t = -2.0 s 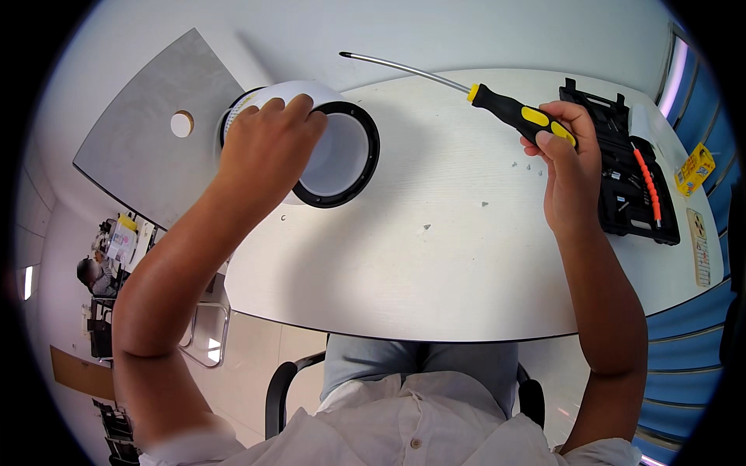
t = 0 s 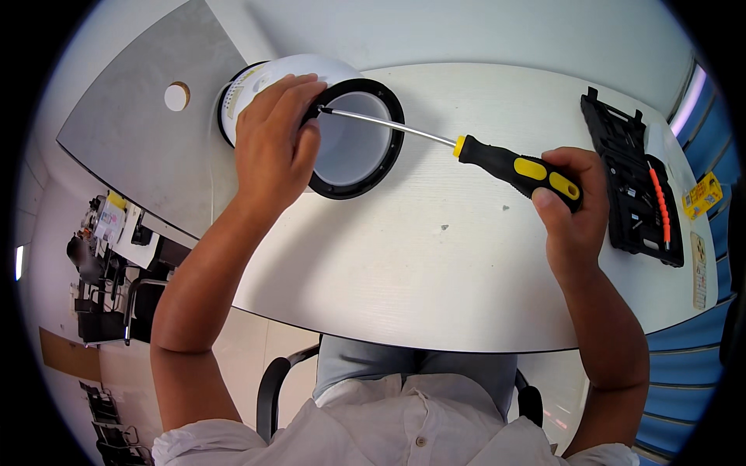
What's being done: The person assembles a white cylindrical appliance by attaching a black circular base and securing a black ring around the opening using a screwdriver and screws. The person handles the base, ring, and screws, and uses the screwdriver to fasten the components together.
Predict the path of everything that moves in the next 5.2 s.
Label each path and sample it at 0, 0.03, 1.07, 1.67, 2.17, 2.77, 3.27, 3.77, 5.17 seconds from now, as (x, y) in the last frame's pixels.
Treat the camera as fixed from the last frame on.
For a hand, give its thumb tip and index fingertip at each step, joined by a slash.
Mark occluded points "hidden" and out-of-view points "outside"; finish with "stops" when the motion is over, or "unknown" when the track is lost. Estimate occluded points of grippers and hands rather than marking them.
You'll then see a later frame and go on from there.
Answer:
black and yellow screwdriver: (469, 149) (468, 149) (456, 158) (461, 144) (461, 149) (471, 149) (516, 115) (538, 95) (534, 98)
black ring with screw holes: (352, 139) (352, 139) (352, 138) (351, 139) (352, 139) (351, 139) (350, 139) (349, 138) (428, 253)
left hand: (304, 121)/(321, 86) (304, 121)/(321, 86) (306, 122)/(321, 88) (305, 122)/(319, 87) (307, 121)/(320, 87) (310, 121)/(324, 101) (311, 118)/(325, 107) (307, 114)/(315, 107) (433, 252)/(448, 232)
right hand: (533, 193)/(547, 158) (533, 193)/(546, 157) (514, 220)/(551, 182) (551, 207)/(570, 139) (540, 197)/(568, 129) (536, 201)/(550, 155) (581, 169)/(585, 131) (590, 152)/(593, 118) (585, 146)/(586, 117)

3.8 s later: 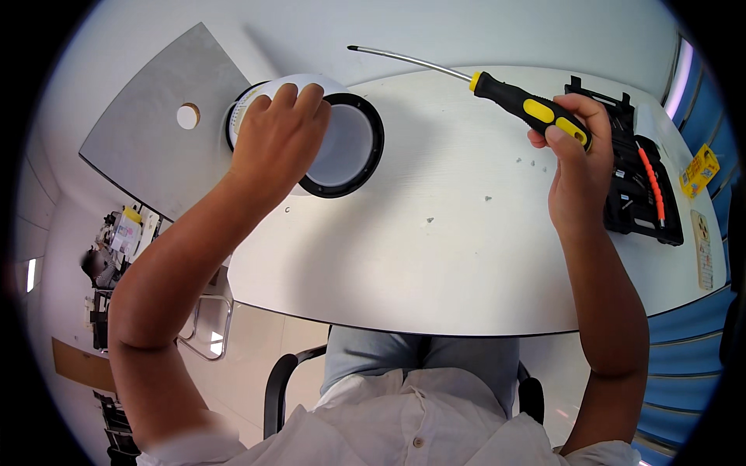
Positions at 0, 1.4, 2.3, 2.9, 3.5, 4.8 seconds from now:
black and yellow screwdriver: (484, 85) (487, 88) (486, 140) (477, 179) (483, 173) (475, 173)
black ring with screw holes: (337, 144) (414, 244) (371, 188) (369, 209) (362, 208) (385, 198)
left hand: (300, 126)/(306, 120) (420, 243)/(432, 223) (346, 221)/(347, 220) (340, 247)/(341, 240) (324, 244)/(331, 238) (320, 212)/(329, 203)
right hand: (551, 131)/(553, 100) (548, 127)/(549, 101) (512, 148)/(520, 132) (507, 215)/(506, 189) (515, 206)/(516, 184) (430, 177)/(429, 157)

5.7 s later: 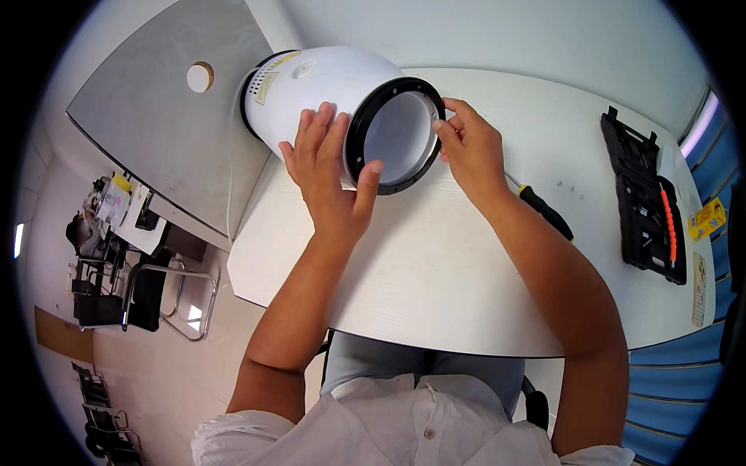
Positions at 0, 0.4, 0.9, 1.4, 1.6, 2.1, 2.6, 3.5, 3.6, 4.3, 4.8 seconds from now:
black ring with screw holes: (394, 135) (393, 137) (391, 138) (397, 137) (413, 156) (404, 142) (396, 141) (388, 137) stops
white cylindrical appliance: (338, 111) (340, 111) (340, 112) (346, 112) (347, 111) (347, 111) (349, 114) (350, 115) stops
left hand: (379, 160)/(344, 115) (372, 159)/(340, 116) (370, 160)/(342, 115) (367, 164)/(342, 122) (367, 193)/(369, 173) (336, 173)/(366, 173) (359, 175)/(335, 132) (355, 172)/(337, 134) (358, 172)/(336, 135) (364, 177)/(340, 141) (359, 176)/(336, 142)
right hand: (434, 126)/(439, 108) (434, 132)/(437, 104) (435, 135)/(434, 105) (443, 132)/(441, 114) (462, 120)/(448, 107) (447, 117)/(436, 94) (442, 123)/(444, 110) (429, 141)/(431, 102) (430, 139)/(432, 96) (431, 138)/(436, 95) (422, 143)/(431, 100)

